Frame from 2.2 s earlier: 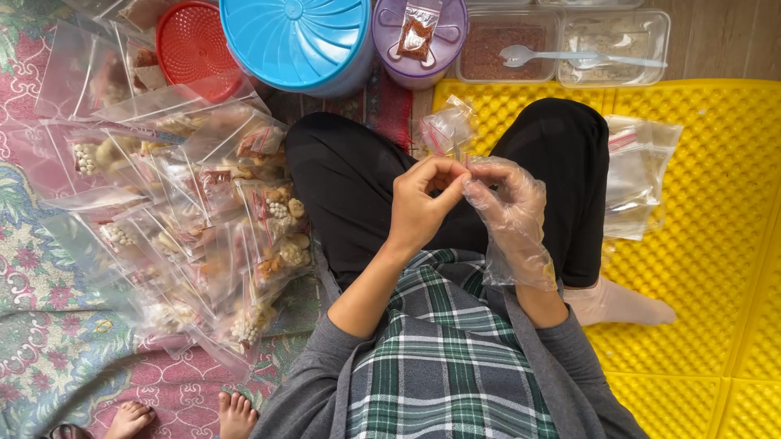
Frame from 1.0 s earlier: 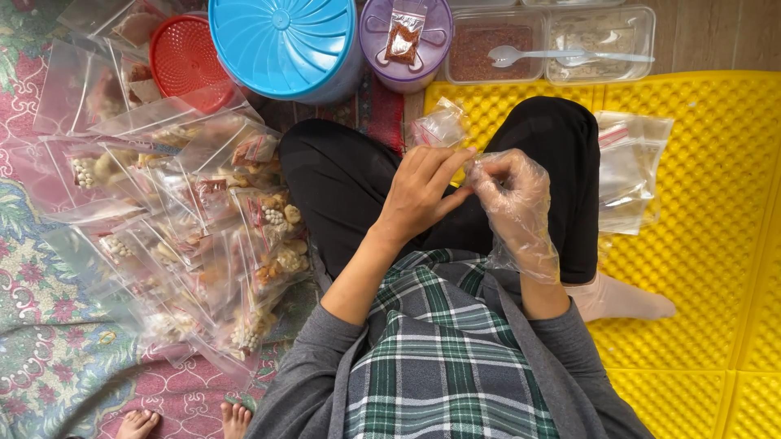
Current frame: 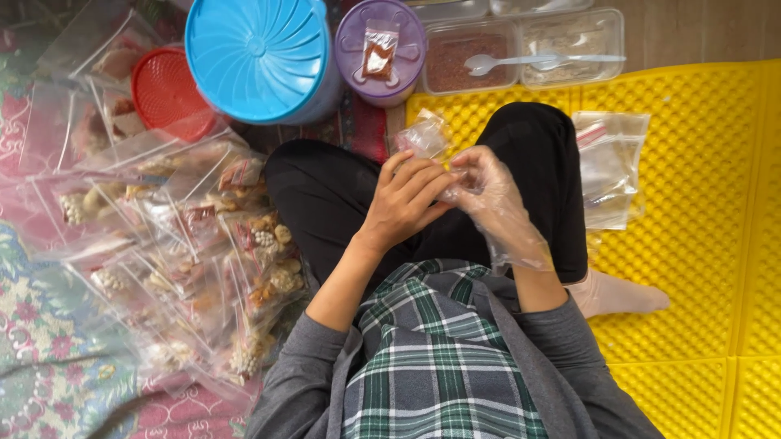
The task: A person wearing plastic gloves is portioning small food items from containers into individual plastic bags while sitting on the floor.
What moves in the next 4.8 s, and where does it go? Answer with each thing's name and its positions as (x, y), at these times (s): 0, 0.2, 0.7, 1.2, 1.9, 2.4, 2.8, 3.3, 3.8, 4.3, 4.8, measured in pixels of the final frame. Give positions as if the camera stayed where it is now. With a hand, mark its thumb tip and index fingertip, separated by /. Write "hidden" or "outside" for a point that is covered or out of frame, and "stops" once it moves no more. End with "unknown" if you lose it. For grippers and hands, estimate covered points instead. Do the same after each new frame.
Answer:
small zip sachet for beige powder: (449, 190) (446, 174) (421, 135) (427, 124) (422, 124) (430, 123) (425, 124) (436, 120) (441, 120) (442, 121) (502, 55)
light blue plastic spoon: (567, 60) (567, 60) (567, 60) (567, 60) (567, 60) (567, 60) (566, 59) (557, 62) (580, 29) (601, 59) (594, 65)
white plastic spork: (503, 62) (503, 62) (503, 62) (500, 65) (505, 57) (513, 41) (553, 1) stops
clear rectangular container lid: (571, 49) (571, 49) (571, 49) (571, 49) (588, 56) (483, 42) stops
left hand: (459, 196)/(456, 175) (457, 187)/(449, 158) (414, 132)/(416, 121) (419, 121)/(424, 113) (422, 123)/(418, 113) (421, 121)/(424, 114) (420, 123)/(419, 114) (433, 120)/(431, 114) (441, 123)/(436, 112) (447, 125)/(437, 109) (521, 76)/(508, 36)
right hand: (446, 184)/(456, 161) (453, 169)/(452, 160) (636, 51)/(662, 33) (544, 64)/(550, 84) (639, 70)/(643, 65) (540, 67)/(542, 43) (618, 37)/(624, 32) (627, 44)/(631, 35) (600, 4)/outside (641, 23)/(623, 30) (630, 34)/(612, 38)

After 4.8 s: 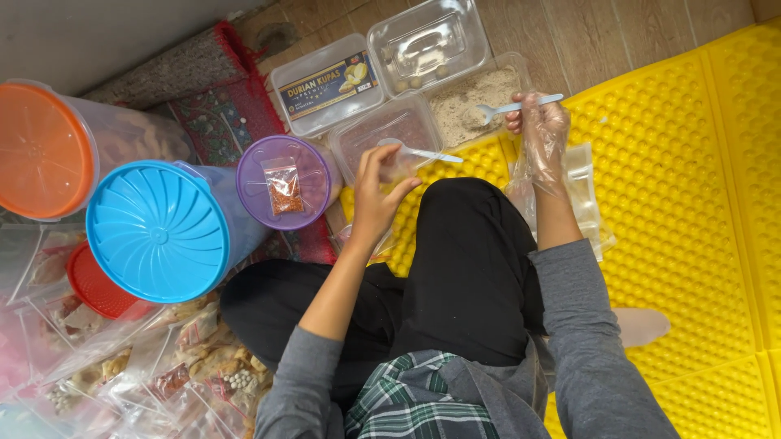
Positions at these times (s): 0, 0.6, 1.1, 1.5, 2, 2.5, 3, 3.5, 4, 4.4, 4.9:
small zip sachet for beige powder: (399, 165) (452, 124) (462, 125) (463, 124) (445, 121) (402, 129) (426, 130) (449, 127) (455, 126) (452, 123) (412, 126)
light blue plastic spoon: (515, 107) (536, 97) (524, 104) (493, 120) (546, 94) (490, 113) (525, 107) (528, 103) (504, 109) (483, 124) (501, 109)
left hand: (425, 180)/(399, 144) (475, 139)/(456, 100) (487, 140)/(466, 100) (484, 136)/(467, 98) (468, 127)/(445, 93) (417, 136)/(397, 107) (448, 141)/(428, 109) (470, 139)/(455, 105) (475, 139)/(458, 104) (474, 131)/(453, 96) (435, 126)/(409, 96)
right hand: (531, 94)/(515, 98) (567, 85)/(551, 87) (549, 86)/(533, 95) (490, 110)/(482, 117) (583, 82)/(561, 84) (502, 98)/(491, 102) (552, 96)/(537, 97) (559, 90)/(543, 92) (531, 89)/(514, 97) (479, 124)/(475, 122) (518, 95)/(508, 100)

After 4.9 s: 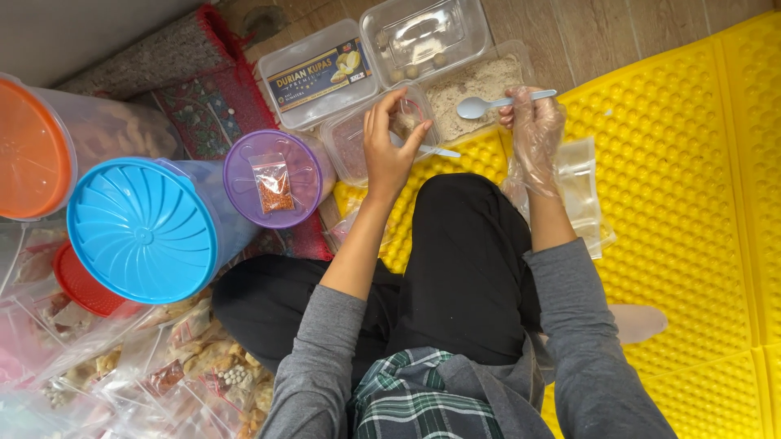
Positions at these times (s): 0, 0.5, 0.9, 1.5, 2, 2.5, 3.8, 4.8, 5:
small zip sachet for beige powder: (406, 122) (413, 122) (428, 122) (449, 122) (441, 119) (437, 127) (427, 213) (345, 372) (342, 386)
light blue plastic spoon: (500, 102) (485, 111) (528, 96) (511, 96) (532, 102) (499, 102) stops
left hand: (430, 122)/(402, 90) (437, 126)/(410, 93) (449, 127)/(432, 101) (471, 129)/(452, 97) (465, 123)/(439, 89) (461, 127)/(440, 106) (431, 241)/(421, 220) (335, 414)/(329, 400) outside/(318, 423)
right hand: (519, 88)/(508, 94) (503, 92)/(490, 101) (557, 78)/(540, 86) (534, 74)/(511, 90) (555, 100)/(534, 93) (547, 120)/(572, 122) (432, 220)/(441, 219) (307, 438)/outside outside

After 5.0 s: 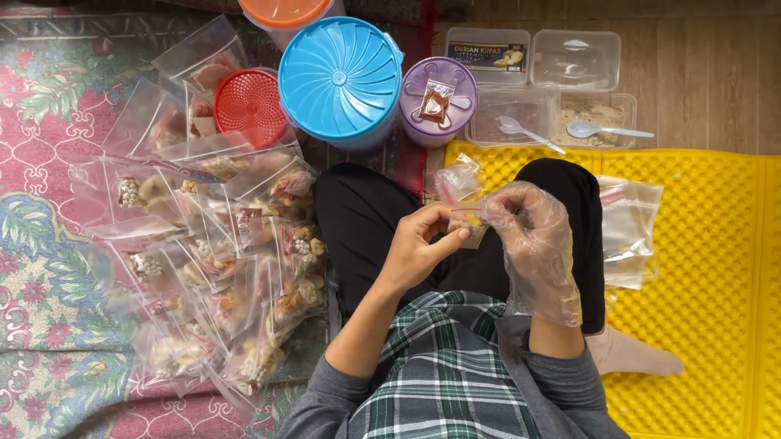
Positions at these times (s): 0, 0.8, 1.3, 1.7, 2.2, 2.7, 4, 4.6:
small zip sachet for beige powder: (469, 226) (467, 237) (469, 235) (466, 232) (465, 230) (436, 150) (432, 100) (432, 100)
clear rectangular container lid: (511, 117) (511, 117) (511, 117) (511, 117) (511, 117) (511, 117) (593, 126) (596, 118)
left hand: (473, 232)/(470, 218) (473, 225)/(470, 218) (471, 226)/(469, 221) (459, 217)/(457, 215) (467, 214)/(463, 215) (436, 128)/(434, 127) (455, 157)/(467, 156) (453, 154)/(457, 146)
right hand: (487, 204)/(487, 207) (470, 225)/(470, 225) (473, 225)/(474, 225) (485, 220)/(485, 226) (473, 218)/(479, 221) (545, 132)/(552, 127) (639, 137)/(646, 127) (651, 110)/(662, 90)

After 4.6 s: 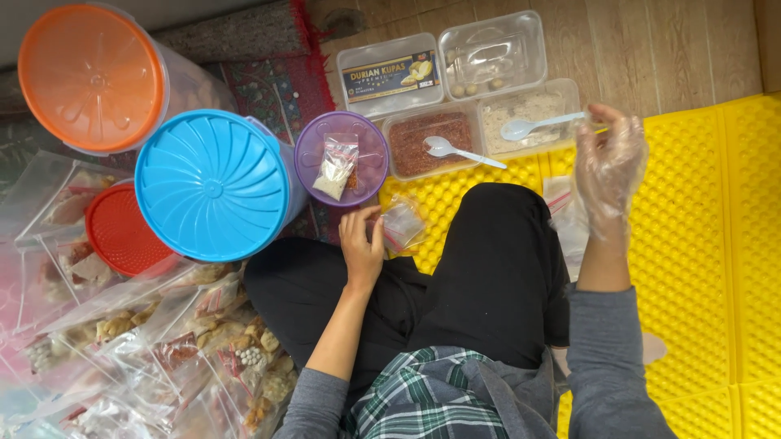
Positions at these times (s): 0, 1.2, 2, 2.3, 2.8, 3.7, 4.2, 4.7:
pack of clear zip bags: (564, 219) (577, 224) (573, 247) (576, 237) (580, 247) (571, 249) (567, 251) (556, 249)
left hand: (379, 219)/(380, 210) (378, 233)/(393, 227) (535, 236)/(536, 239) (544, 241)/(549, 242) (555, 262)/(550, 251) (525, 239)/(536, 238) (535, 238)/(529, 244) (532, 241)/(520, 222)
right hand: (583, 130)/(590, 108) (583, 213)/(595, 212) (572, 232)/(607, 199) (542, 242)/(553, 234) (561, 244)/(558, 255) (563, 253)/(552, 265) (564, 254)/(560, 265) (547, 258)/(548, 264)

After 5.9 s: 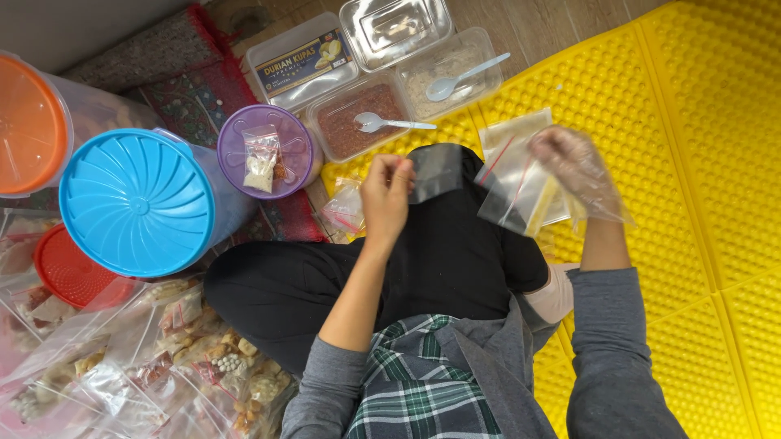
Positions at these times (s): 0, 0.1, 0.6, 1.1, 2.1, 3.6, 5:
pack of clear zip bags: (531, 185) (542, 167) (533, 169) (523, 184) stops
clear zip bag with red seal: (434, 173) (414, 169) (376, 215) (373, 287) (333, 311) (332, 323) (338, 268)
left hand: (406, 161)/(405, 168) (385, 158)/(386, 165) (365, 201)/(364, 217) (350, 280)/(362, 277) (345, 319)/(342, 306) (334, 322)/(345, 316) (337, 284)/(332, 283)
right hand: (524, 151)/(524, 148) (559, 125)/(559, 126) (519, 137)/(526, 119) (366, 282)/(357, 242) (344, 317)/(334, 311) (335, 339)/(333, 339) (338, 282)/(358, 285)

